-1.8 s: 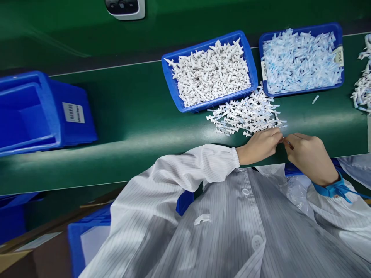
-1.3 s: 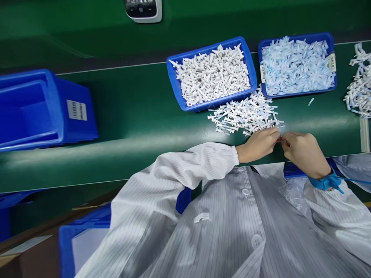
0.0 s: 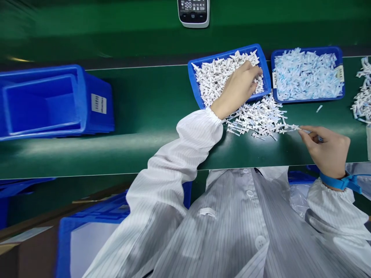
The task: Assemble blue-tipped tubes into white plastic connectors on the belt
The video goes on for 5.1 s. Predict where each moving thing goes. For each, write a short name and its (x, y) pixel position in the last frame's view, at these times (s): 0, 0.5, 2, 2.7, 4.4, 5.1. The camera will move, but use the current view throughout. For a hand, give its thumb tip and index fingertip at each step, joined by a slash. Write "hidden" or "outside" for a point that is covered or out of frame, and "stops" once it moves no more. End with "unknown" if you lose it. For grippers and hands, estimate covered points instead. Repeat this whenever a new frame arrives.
left hand: (251, 84)/(261, 77) (253, 82)/(257, 85) (289, 148)/(289, 150) (283, 147)/(287, 147) (298, 148)/(292, 145) (295, 149)/(289, 147)

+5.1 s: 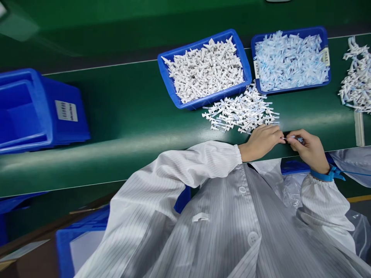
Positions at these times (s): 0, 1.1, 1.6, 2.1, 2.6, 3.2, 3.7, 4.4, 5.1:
white plastic connector: (283, 139) hidden hidden (282, 137) (281, 125) (292, 109) stops
small blue-tipped tube: hidden hidden hidden hidden (274, 123) (284, 112) stops
left hand: (286, 141)/(280, 139) (285, 139)/(277, 140) (281, 135)/(275, 139) (289, 123)/(285, 122) (240, 71)/(235, 61) (242, 68)/(236, 78) (225, 62)/(239, 58) (290, 123)/(284, 122) (282, 144)/(282, 144)
right hand: (287, 138)/(286, 140) (285, 137)/(284, 140) (290, 140)/(285, 145) (288, 140)/(285, 144) (286, 124)/(287, 129) (314, 108)/(307, 125) (297, 134)/(298, 126) (299, 129)/(295, 132) (294, 139)/(297, 140)

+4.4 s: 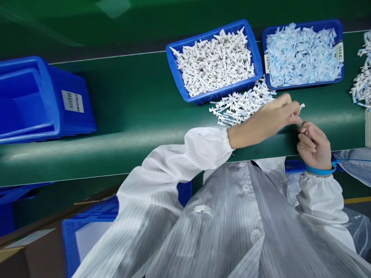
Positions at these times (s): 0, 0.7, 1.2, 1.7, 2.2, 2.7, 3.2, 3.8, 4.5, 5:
white plastic connector: hidden hidden (287, 140) (287, 141) (286, 141) (287, 141) (286, 141) hidden hidden (293, 121)
small blue-tipped tube: hidden hidden hidden (294, 140) (293, 140) hidden hidden hidden hidden (285, 121)
left hand: (299, 121)/(292, 119) (288, 142)/(288, 143) (287, 142)/(285, 140) (287, 141)/(285, 139) (287, 142)/(286, 140) (288, 143)/(287, 140) (289, 144)/(287, 140) (289, 144)/(288, 140) (284, 141)/(284, 140) (267, 104)/(269, 104)
right hand: (307, 127)/(302, 130) (302, 137)/(305, 138) (291, 139)/(290, 139) (289, 140)/(287, 140) (289, 139)/(287, 141) (292, 139)/(288, 142) (291, 139)/(287, 144) (296, 141)/(287, 145) (294, 142)/(286, 144) (299, 124)/(296, 126)

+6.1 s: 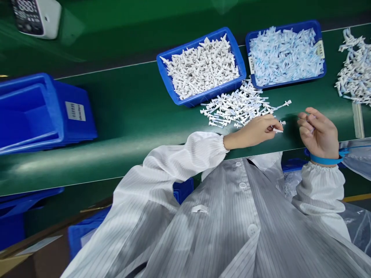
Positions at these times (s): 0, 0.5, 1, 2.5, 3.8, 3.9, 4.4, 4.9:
white plastic connector: (277, 130) (273, 135) (274, 134) (274, 135) (278, 123) (274, 126) stops
small blue-tipped tube: hidden (298, 132) (284, 133) hidden (261, 126) stops
left hand: (274, 131)/(282, 133) (278, 139)/(274, 139) (276, 137)/(275, 135) (277, 136)/(273, 136) (220, 57)/(230, 52) (219, 64)/(215, 54) (225, 66)/(214, 60) (219, 54)/(217, 49)
right hand: (306, 116)/(306, 115) (289, 130)/(288, 139) (281, 136)/(278, 135) (275, 135)/(275, 137) (286, 121)/(284, 120) (288, 115)/(290, 106) (300, 122)/(299, 113) (279, 126)/(276, 125)

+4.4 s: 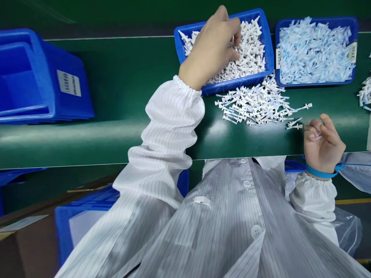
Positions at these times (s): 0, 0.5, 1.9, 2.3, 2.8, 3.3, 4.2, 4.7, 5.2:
white plastic connector: hidden hidden hidden hidden (266, 70) (276, 135) stops
small blue-tipped tube: hidden hidden (291, 142) hidden hidden hidden (292, 138) (281, 138) (281, 137)
left hand: (249, 57)/(237, 48) (248, 41)/(244, 36) (277, 115)/(272, 117) (240, 37)/(237, 50) (258, 75)/(264, 76) (273, 135)/(273, 136) (276, 140)/(274, 138) stops
right hand: (319, 128)/(318, 119) (296, 130)/(292, 128) (296, 135)/(288, 145) (292, 137)/(284, 140) (288, 137)/(283, 137) (290, 138)/(282, 134) (291, 137)/(290, 136) (283, 137)/(284, 138) (277, 138)/(277, 139)

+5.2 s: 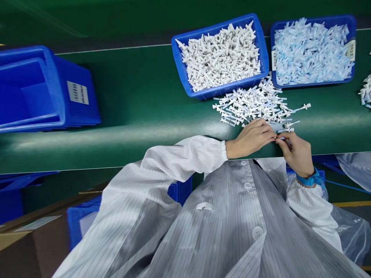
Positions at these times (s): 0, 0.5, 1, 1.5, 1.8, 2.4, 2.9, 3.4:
white plastic connector: (275, 138) (275, 136) (276, 137) (276, 137) (276, 137) (275, 137) (275, 137) (290, 129)
left hand: (276, 141)/(275, 137) (276, 140)/(273, 136) (276, 140)/(273, 136) (276, 140)/(273, 137) (277, 140)/(274, 137) (276, 137)/(270, 137) (273, 121)/(279, 118) (239, 67)/(224, 65)
right hand: (276, 139)/(276, 140) (277, 138)/(275, 138) (280, 137)/(276, 138) (279, 136)/(277, 138) (279, 136)/(277, 139) (280, 137)/(274, 140) (280, 138)/(273, 140) (302, 112)/(299, 104)

